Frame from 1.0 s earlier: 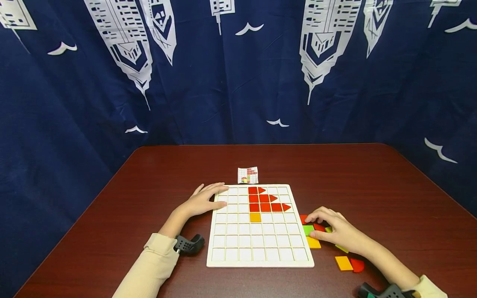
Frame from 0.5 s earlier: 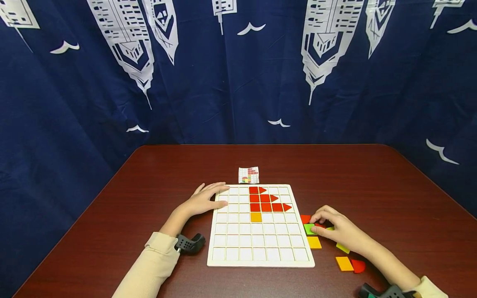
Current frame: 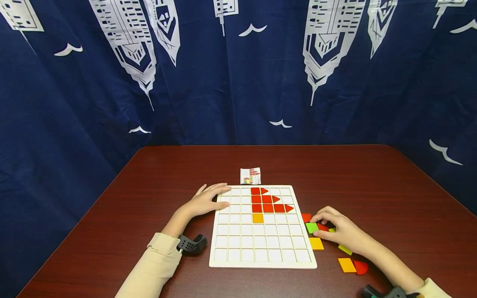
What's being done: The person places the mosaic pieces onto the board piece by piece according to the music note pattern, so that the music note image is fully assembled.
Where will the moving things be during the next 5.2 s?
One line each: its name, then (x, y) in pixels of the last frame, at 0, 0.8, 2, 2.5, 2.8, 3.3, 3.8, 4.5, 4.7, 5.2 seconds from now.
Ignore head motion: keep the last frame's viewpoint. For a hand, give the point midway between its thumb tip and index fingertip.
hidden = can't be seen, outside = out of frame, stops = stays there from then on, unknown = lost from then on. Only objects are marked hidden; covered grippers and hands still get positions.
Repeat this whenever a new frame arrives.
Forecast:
light green square tile: (312, 228) (316, 222) (268, 216) (259, 225) (259, 228) stops
right hand: (317, 229) (319, 222) (273, 215) (264, 224) (264, 226) (263, 228) (262, 229) (271, 222) (283, 214) (314, 233)

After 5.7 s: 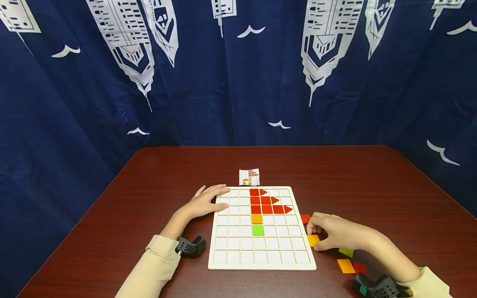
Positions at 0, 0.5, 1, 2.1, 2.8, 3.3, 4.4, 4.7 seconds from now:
orange square tile: (314, 240) (314, 240) (313, 234) (284, 222) (261, 234) (259, 243) stops
right hand: (315, 242) (317, 242) (314, 238) (286, 222) (266, 233) (264, 240) stops

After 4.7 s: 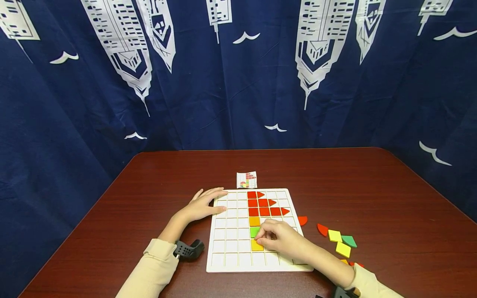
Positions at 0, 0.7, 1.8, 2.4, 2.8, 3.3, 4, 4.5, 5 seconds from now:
red quarter-circle tile: (303, 220) (303, 220) (303, 220) (304, 219) (304, 218) (298, 211) (265, 245) (261, 256) (259, 257)
right hand: (261, 241) (274, 234) (306, 220) (305, 220) (305, 218) (298, 213) (268, 243) (264, 255) (262, 258)

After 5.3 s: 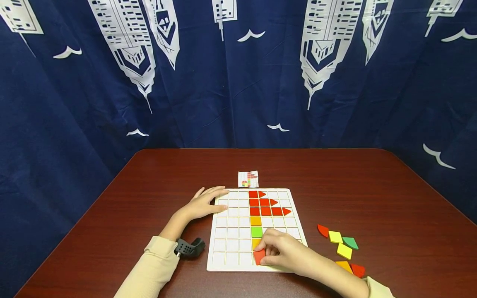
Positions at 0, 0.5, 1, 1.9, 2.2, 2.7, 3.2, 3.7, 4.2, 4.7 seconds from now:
right hand: (262, 258) (260, 259) (261, 260) (291, 233) (314, 218) (331, 224) (325, 232) (324, 231) (323, 230) (320, 225)

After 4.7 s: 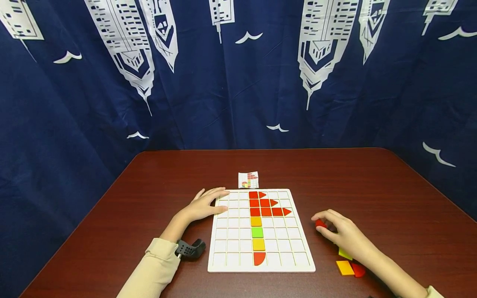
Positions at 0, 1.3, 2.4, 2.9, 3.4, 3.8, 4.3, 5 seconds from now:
red quarter-circle tile: (321, 224) (298, 218) (247, 222) (248, 220) (245, 228) (245, 231) (243, 230) (235, 231)
right hand: (320, 224) (300, 218) (251, 221) (250, 218) (248, 224) (247, 227) (244, 225) (238, 227)

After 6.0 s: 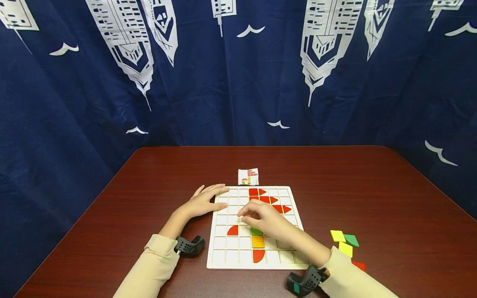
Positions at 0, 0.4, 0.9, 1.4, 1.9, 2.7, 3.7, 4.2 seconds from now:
red quarter-circle tile: (359, 267) (359, 267) (359, 267) (359, 267) (357, 264) (357, 249) (343, 234) (306, 227)
right hand: (245, 219) (281, 210) (328, 212) (357, 242) (358, 256) (359, 251) (342, 235) (307, 218)

